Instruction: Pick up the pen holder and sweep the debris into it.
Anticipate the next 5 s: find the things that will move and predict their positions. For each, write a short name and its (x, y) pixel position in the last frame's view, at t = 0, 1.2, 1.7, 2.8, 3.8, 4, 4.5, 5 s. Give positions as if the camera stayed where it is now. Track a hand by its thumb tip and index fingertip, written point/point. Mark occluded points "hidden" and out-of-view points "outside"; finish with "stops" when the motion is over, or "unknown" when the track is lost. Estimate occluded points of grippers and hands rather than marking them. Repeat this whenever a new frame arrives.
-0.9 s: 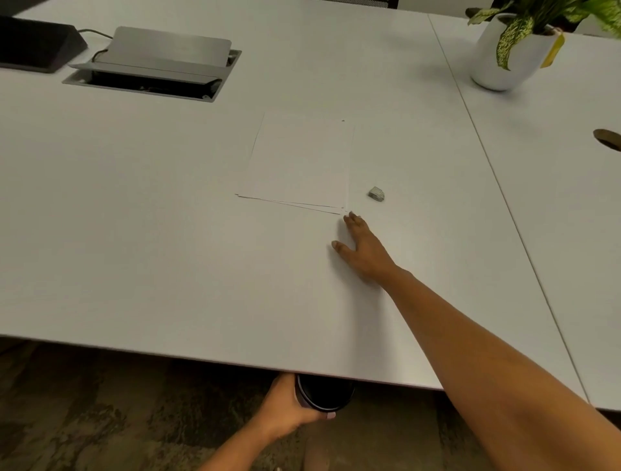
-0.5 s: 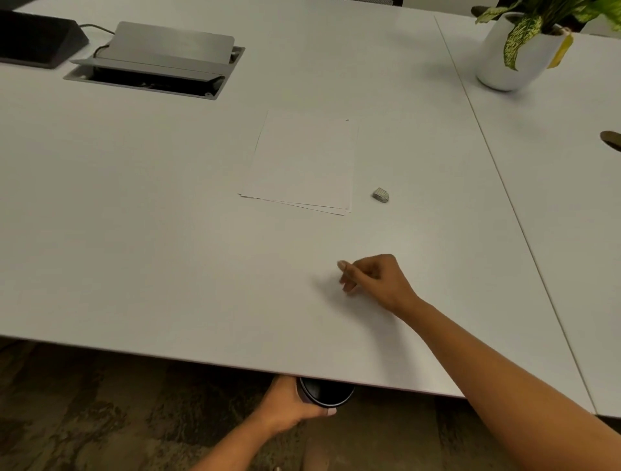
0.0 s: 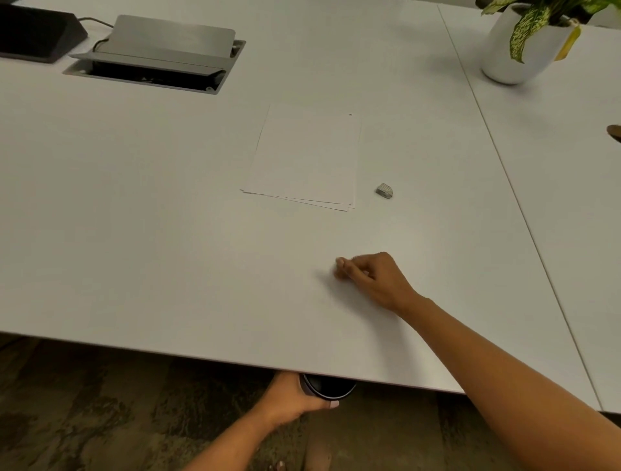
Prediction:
cylindrical pen holder with black rim: (327, 386) (324, 386) (323, 388) (324, 390) (326, 400) (324, 403) (328, 405) (322, 417)
left hand: (339, 406)/(325, 357) (336, 410)/(323, 362) (335, 411)/(321, 361) (335, 418)/(320, 362) (337, 428)/(318, 367) (342, 436)/(321, 368) (343, 444)/(321, 370) (338, 465)/(323, 380)
right hand: (341, 258)/(340, 273) (341, 296)/(330, 311) (346, 257)/(323, 264) (354, 291)/(331, 303) (341, 349)/(315, 367) (344, 361)/(324, 386) (351, 359)/(326, 376) (332, 431)/(330, 395)

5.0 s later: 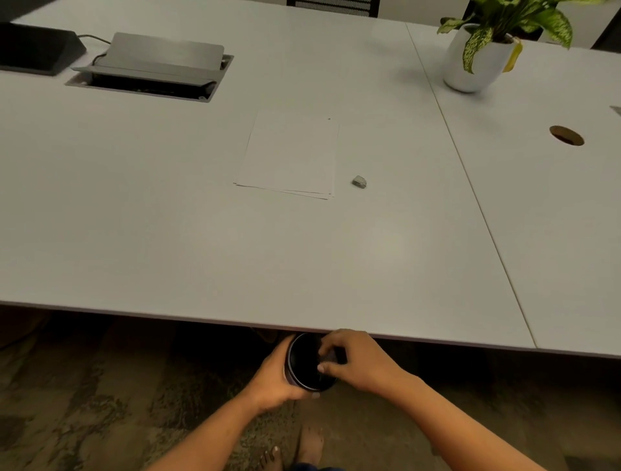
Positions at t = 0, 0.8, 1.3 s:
cylindrical pen holder with black rim: (310, 363) (315, 338) (369, 203)
left hand: (323, 399)/(310, 337) (323, 375)/(318, 300) (332, 221)/(318, 194)
right hand: (317, 370)/(316, 345) (303, 373)/(326, 285) (361, 224)/(390, 173)

